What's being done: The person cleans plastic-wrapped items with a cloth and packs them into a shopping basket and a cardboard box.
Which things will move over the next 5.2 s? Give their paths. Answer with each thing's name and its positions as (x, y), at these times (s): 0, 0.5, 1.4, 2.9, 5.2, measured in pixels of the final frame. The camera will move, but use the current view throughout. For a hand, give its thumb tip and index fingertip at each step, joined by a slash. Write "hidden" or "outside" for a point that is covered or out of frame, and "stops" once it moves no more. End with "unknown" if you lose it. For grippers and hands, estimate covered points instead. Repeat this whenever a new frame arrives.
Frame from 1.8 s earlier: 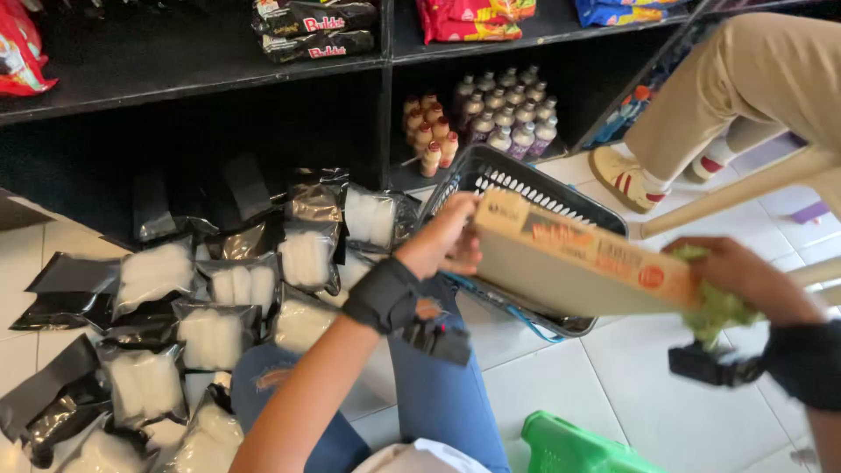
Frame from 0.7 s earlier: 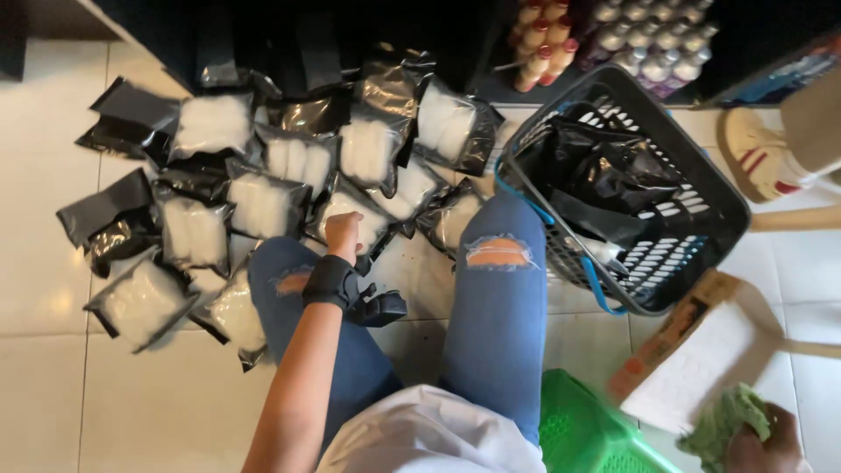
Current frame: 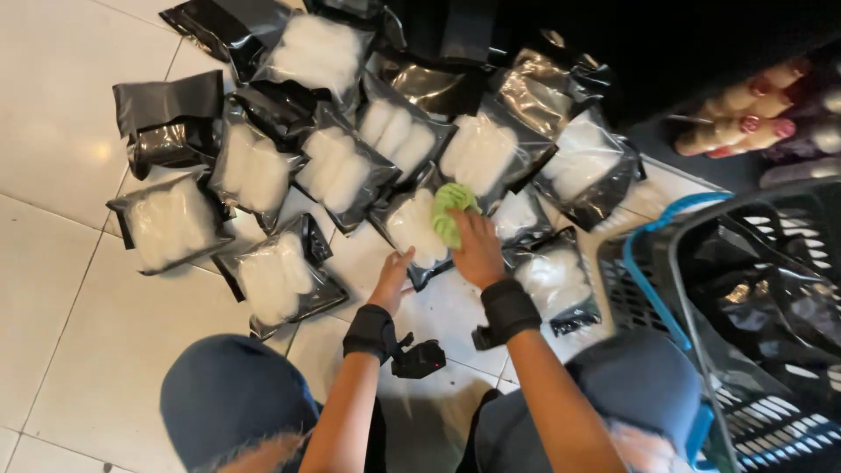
green striped cloth: (452, 213) (421, 235) (484, 319) outside hidden
black and clear noodle pouch: (414, 226) (399, 229) (351, 435) outside hidden
left hand: (409, 251)/(403, 252) (421, 257)/(416, 235) (418, 409)/(368, 318) (530, 405)/(499, 305) (464, 243)/(456, 247)
right hand: (459, 244)/(454, 204) (417, 268)/(421, 241) (433, 407)/(473, 344) outside/(653, 359) unknown

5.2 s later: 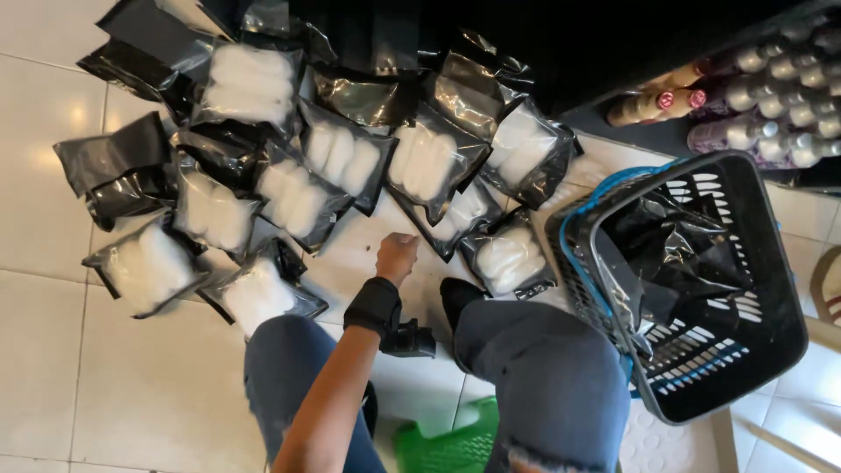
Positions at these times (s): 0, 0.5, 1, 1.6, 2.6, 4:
green striped cloth: hidden hidden hidden (419, 220) (297, 273) (291, 336)
black and clear noodle pouch: (427, 160) (431, 161) (402, 208) (351, 214) (331, 253) (338, 234)
left hand: (418, 235)/(412, 239) (438, 209)/(432, 218) (400, 235)/(394, 236) (292, 269)/(306, 256) (337, 332)/(316, 250) (363, 340)/(291, 277)

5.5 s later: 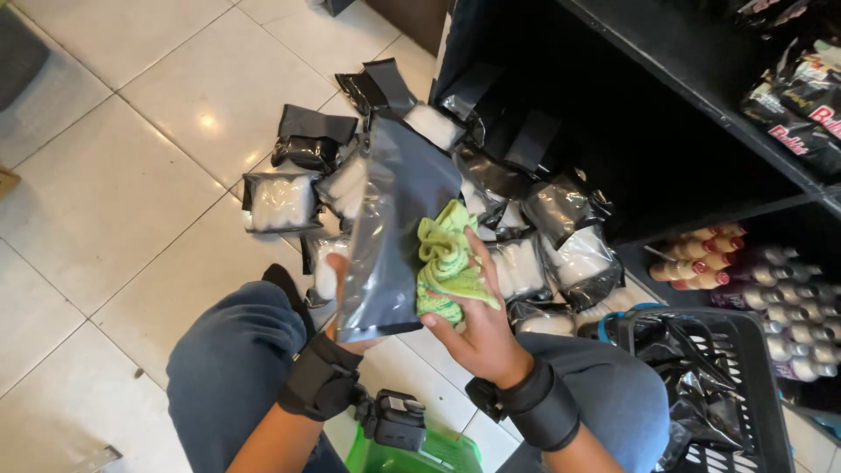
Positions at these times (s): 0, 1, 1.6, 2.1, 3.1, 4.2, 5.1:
green striped cloth: (451, 263) hidden hidden hidden hidden (440, 314) (487, 300)
black and clear noodle pouch: (394, 230) (489, 282) (467, 256) outside outside hidden hidden
black and clear noodle pouch: (326, 267) (326, 267) (326, 267) (326, 267) (326, 267) (398, 294) (457, 310)
left hand: (338, 254)/(403, 245) (412, 292)/(432, 299) (426, 307)/(419, 257) outside outside (402, 298)/(392, 302) (476, 346)/(452, 294)
right hand: (425, 314)/(429, 283) (436, 315)/(434, 293) (482, 291)/(482, 254) outside unknown

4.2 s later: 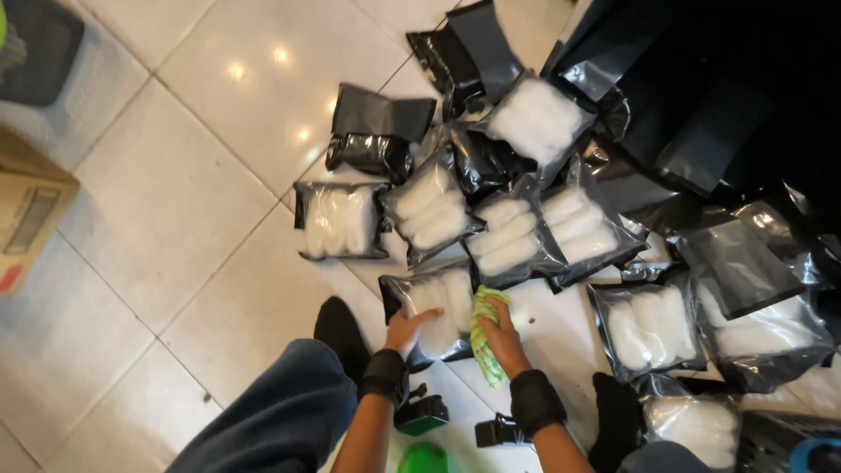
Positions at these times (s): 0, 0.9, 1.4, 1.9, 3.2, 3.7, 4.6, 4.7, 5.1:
green striped cloth: (488, 334) outside outside outside outside outside outside outside outside
black and clear noodle pouch: (434, 310) (503, 439) outside outside outside outside outside outside outside
left hand: (440, 313)/(429, 310) outside/(494, 393) outside outside/(462, 469) outside outside/(421, 394) (357, 451)/outside outside outside
right hand: (481, 319)/(487, 298) outside outside outside outside outside outside outside outside

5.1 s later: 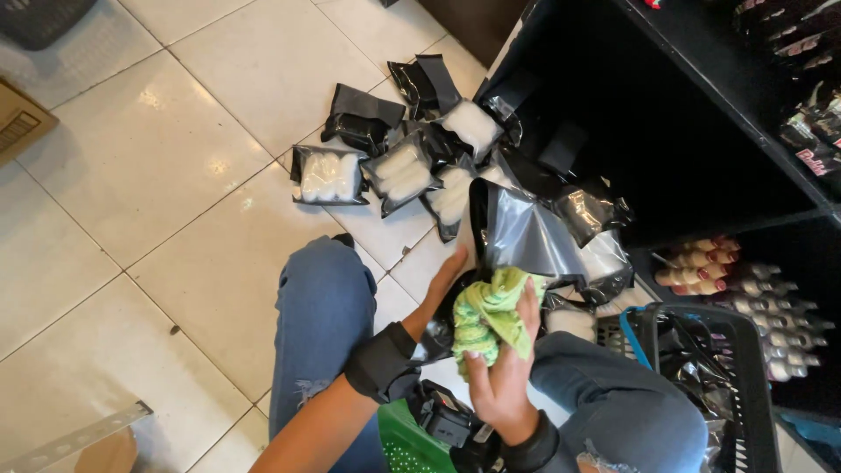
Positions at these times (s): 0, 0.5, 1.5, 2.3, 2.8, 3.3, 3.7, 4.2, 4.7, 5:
green striped cloth: (493, 315) (524, 292) (565, 290) outside (716, 416) (626, 223) (509, 200) (465, 232) (542, 254) (571, 294)
black and clear noodle pouch: (506, 256) (494, 251) (505, 296) (784, 336) (734, 367) (698, 390) (676, 404) stops
black and clear noodle pouch: (451, 197) (451, 197) (451, 197) (451, 197) (451, 197) (451, 197) (455, 197) (457, 189) (552, 229) (540, 335)
left hand: (460, 251)/(507, 278) (467, 258)/(493, 268) (507, 295)/(525, 279) outside/(803, 273) (734, 381)/(716, 370) (602, 234)/(592, 229) (451, 216)/(429, 197) (449, 213)/(420, 201) (495, 250)/(504, 221) (491, 336)/(504, 258)
right hand: (478, 338)/(498, 295) (514, 310)/(536, 273) (557, 301)/(566, 274) outside (724, 423)/(760, 411) (623, 247)/(635, 211) (496, 219)/(514, 200) (458, 244)/(466, 227) (514, 285)/(539, 237) (532, 334)/(567, 279)

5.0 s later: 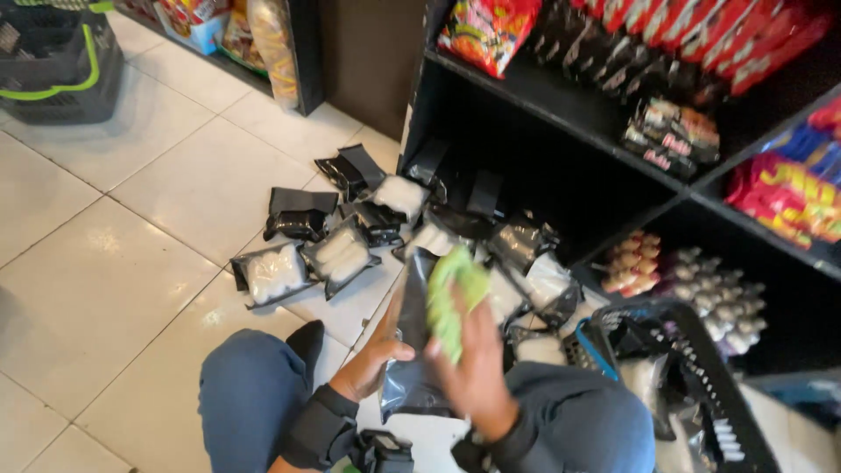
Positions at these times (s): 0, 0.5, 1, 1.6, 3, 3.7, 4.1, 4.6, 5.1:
green striped cloth: (453, 297) (458, 303) (478, 330) (487, 297) hidden hidden (495, 325) (454, 379) (454, 327)
black and clear noodle pouch: (420, 335) (400, 364) (399, 371) (413, 369) (406, 338) (432, 339) (424, 343) (412, 339) (404, 345)
left hand: (406, 355)/(412, 285) (403, 371)/(419, 300) (400, 375)/(414, 308) (392, 348)/(416, 362) (376, 326)/(407, 317) (402, 342)/(405, 292) (407, 343)/(416, 304) (415, 347)/(378, 295) (395, 369)/(414, 333)
right hand: (429, 340)/(447, 285) (454, 319)/(460, 280) (468, 344)/(481, 306) (481, 338)/(483, 316) unknown

